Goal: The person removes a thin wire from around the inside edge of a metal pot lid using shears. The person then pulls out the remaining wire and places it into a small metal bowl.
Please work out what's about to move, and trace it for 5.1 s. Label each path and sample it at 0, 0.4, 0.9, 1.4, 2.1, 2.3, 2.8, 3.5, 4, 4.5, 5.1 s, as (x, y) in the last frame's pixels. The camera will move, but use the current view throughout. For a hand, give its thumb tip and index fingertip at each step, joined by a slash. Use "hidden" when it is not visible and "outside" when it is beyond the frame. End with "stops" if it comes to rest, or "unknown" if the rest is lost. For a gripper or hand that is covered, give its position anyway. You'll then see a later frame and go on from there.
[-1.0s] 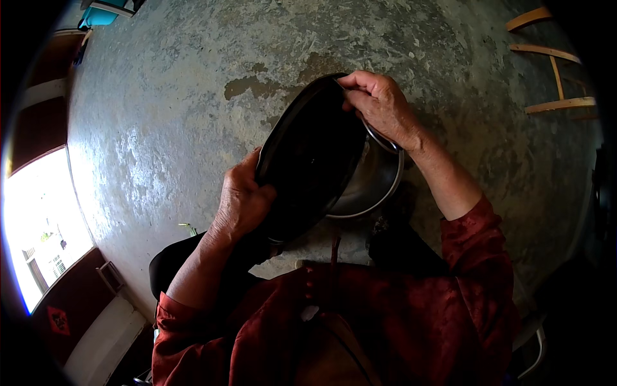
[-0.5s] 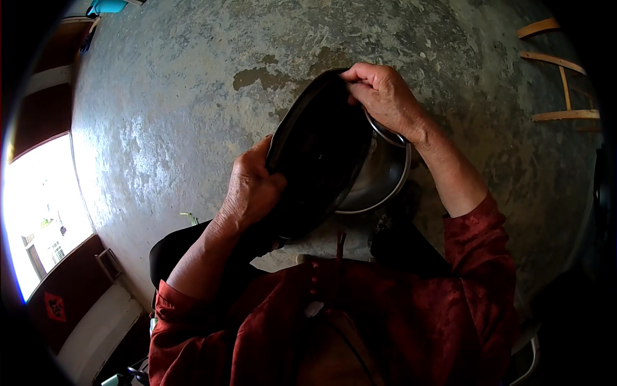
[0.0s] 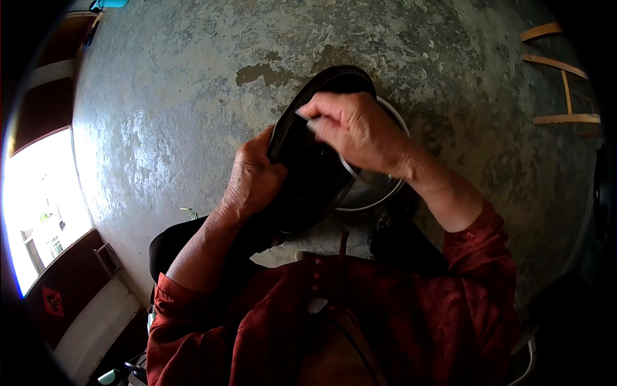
dark round metal pot lid: (318, 157) (319, 155) (318, 155) (312, 165) (311, 172) (315, 158) (310, 170) (318, 157) (317, 157) (311, 177) (317, 156)
metal shears with loop handles: (347, 161) (372, 128) (354, 142) (331, 173) (325, 178) (348, 135) (324, 175) (358, 125) (350, 133) (324, 180) (358, 110)
right hand: (311, 129)/(306, 124) (336, 92)/(331, 89) (325, 108)/(320, 103) (303, 122)/(298, 117) (291, 133)/(287, 127) (316, 99)/(312, 96) (290, 129)/(286, 125) (323, 89)/(324, 91) (313, 96)/(313, 95) (282, 140)/(284, 135) (325, 84)/(319, 77)

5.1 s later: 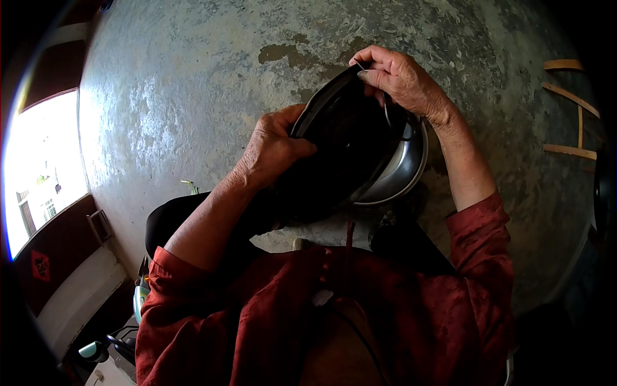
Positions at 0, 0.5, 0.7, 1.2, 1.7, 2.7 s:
dark round metal pot lid: (341, 143) (343, 137) (338, 139) (334, 148) (336, 145) (356, 140)
metal shears with loop handles: (388, 104) (408, 97) (389, 108) (359, 162) (378, 137) (460, 167)
left hand: (314, 147)/(320, 122) (299, 156)/(299, 134) (298, 154)/(299, 130) (298, 155)/(308, 119) (298, 154)/(313, 117) (296, 146)/(302, 119)
right hand: (360, 73)/(353, 66) (387, 52)/(386, 53) (368, 71)/(368, 67) (329, 108)/(328, 104) (342, 89)/(343, 92) (454, 139)/(455, 137)

